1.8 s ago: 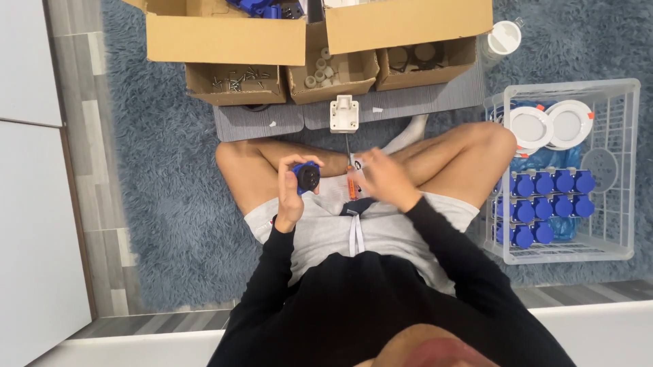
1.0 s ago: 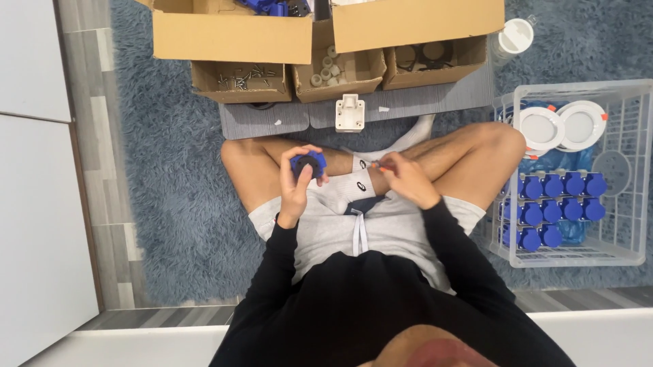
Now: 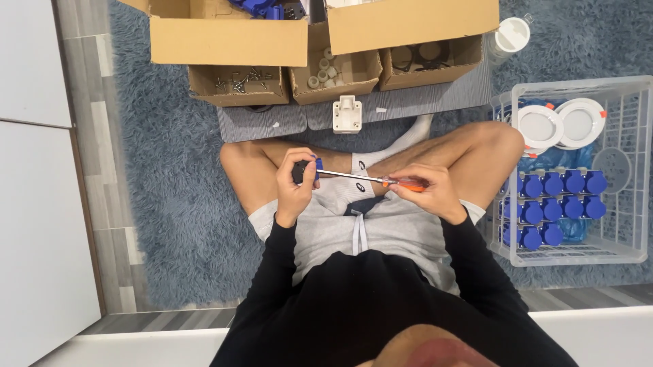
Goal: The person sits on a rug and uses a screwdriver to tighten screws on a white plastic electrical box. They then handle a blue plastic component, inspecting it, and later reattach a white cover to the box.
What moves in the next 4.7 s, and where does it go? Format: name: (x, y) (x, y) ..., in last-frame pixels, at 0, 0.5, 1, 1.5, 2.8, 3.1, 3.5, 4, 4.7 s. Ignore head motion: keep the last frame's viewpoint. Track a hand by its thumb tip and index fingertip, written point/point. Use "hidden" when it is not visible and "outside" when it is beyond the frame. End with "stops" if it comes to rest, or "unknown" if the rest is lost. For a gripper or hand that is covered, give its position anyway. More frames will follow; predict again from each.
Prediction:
blue and black plastic socket: (307, 171) (307, 173) (301, 174) (298, 173) stops
orange-handled screwdriver: (372, 179) (374, 179) (364, 186) (361, 186) (359, 183) (357, 187) (355, 188) (357, 192) (352, 196)
right hand: (392, 187)/(392, 179) (392, 187)/(392, 179) (382, 199)/(381, 186) (378, 195)/(379, 183) (374, 194)/(374, 182) (375, 198)/(370, 191) (373, 201)/(370, 191) (372, 203)/(366, 197) (364, 209)/(359, 202)

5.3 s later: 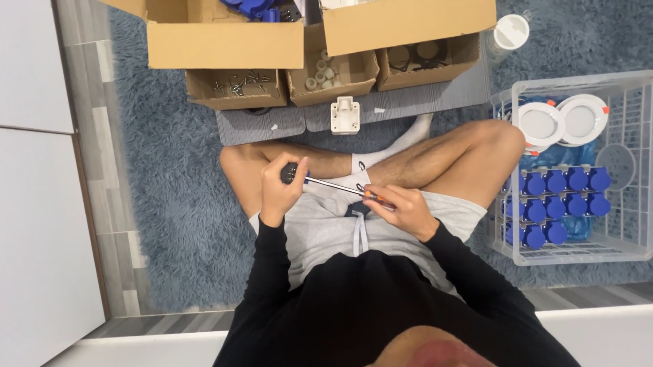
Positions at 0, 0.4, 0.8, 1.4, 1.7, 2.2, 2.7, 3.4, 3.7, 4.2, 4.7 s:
blue and black plastic socket: (293, 173) (294, 174) (292, 173) (283, 172) (286, 172) (287, 171) (294, 170) (294, 169) (292, 170) (280, 162) (332, 177)
orange-handled screwdriver: (353, 192) (355, 189) (353, 189) (347, 195) (347, 195) (348, 194) (352, 195) (347, 197) (346, 202) (361, 176) (356, 173)
left hand: (307, 160)/(303, 170) (307, 159)/(304, 170) (305, 158)/(304, 170) (294, 158)/(294, 168) (297, 157)/(298, 168) (297, 154)/(298, 167) (308, 155)/(303, 168) (310, 157)/(304, 168) (310, 159)/(303, 168) (299, 159)/(286, 150) (353, 184)/(343, 157)
right hand: (367, 201)/(365, 190) (368, 199)/(368, 186) (369, 200)/(366, 188) (365, 206)/(360, 196) (365, 206)/(360, 196) (365, 205)/(362, 193) (365, 208)/(363, 200) (363, 211)/(360, 199) (362, 210)/(355, 219) (374, 193)/(371, 184) (363, 203)/(356, 179)

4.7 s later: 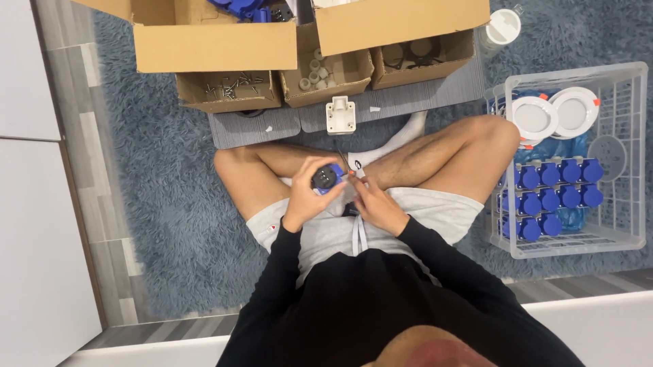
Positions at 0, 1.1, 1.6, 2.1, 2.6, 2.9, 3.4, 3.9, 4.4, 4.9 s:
blue and black plastic socket: (326, 178) (352, 197) (353, 203) (356, 210) (354, 200) (352, 195) (349, 188) stops
left hand: (347, 186)/(337, 159) (338, 178)/(357, 182) (343, 187)/(359, 199) (347, 201)/(354, 215) (345, 193)/(359, 180) (352, 201)/(359, 179) (360, 201)/(354, 167) (361, 211)/(354, 165) (348, 193)/(352, 172) (359, 202)/(350, 171)
right hand: (357, 203)/(351, 179) (344, 217)/(349, 179) (373, 216)/(357, 190) (387, 202)/(363, 199) (342, 215)/(350, 182) (342, 216)/(352, 174) (352, 194)/(354, 168) (354, 197)/(356, 176) (354, 199)/(354, 185) (361, 190)/(358, 168)

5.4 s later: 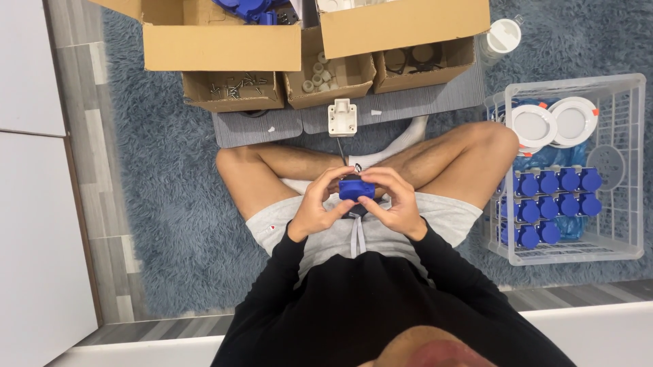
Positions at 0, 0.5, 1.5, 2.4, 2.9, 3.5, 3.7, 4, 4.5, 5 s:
left hand: (355, 203)/(353, 167) (347, 191)/(351, 170) (350, 192)/(351, 173) (358, 200)/(353, 177) stops
right hand: (359, 198)/(363, 176) (357, 199)/(356, 191) (355, 197)/(356, 178) (359, 190)/(357, 167) stops

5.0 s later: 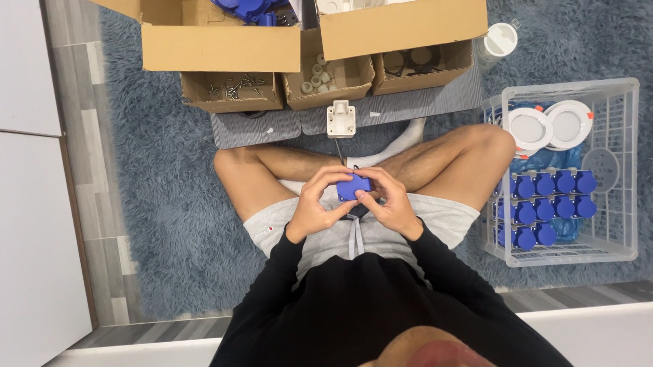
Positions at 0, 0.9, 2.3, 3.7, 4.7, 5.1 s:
left hand: (356, 201)/(353, 178) (356, 201)/(352, 179) (350, 193)/(347, 164) (349, 192)/(355, 173) (355, 201)/(349, 170) (341, 186)/(348, 167)
right hand: (358, 191)/(355, 170) (357, 192)/(354, 172) (342, 210)/(355, 163) (346, 204)/(358, 169) (352, 194)/(354, 168) (349, 198)/(346, 183)

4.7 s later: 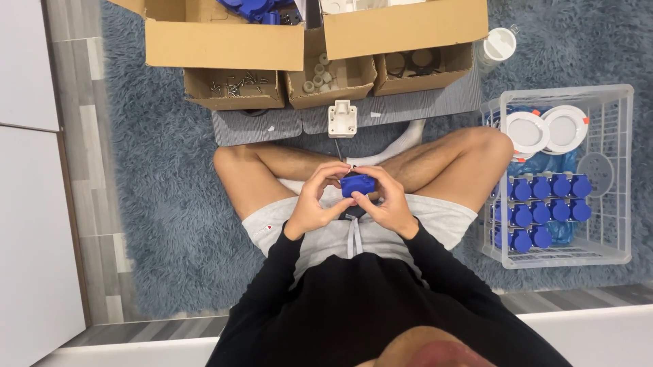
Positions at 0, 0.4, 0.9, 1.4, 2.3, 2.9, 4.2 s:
blue and black plastic socket: (358, 186) (353, 189) (351, 184) (352, 183) (347, 185) (351, 186) (340, 175)
left hand: (356, 200)/(350, 169) (342, 185)/(349, 167) (352, 197)/(347, 167) (353, 199)/(347, 168) (346, 191)/(347, 170) (352, 201)/(348, 172) (346, 189)/(338, 156)
right hand: (353, 193)/(355, 168) (350, 197)/(347, 182) (348, 197)/(352, 168) (351, 192)/(354, 168) (349, 198)/(349, 180) (355, 188)/(355, 163) (355, 187)/(354, 177)

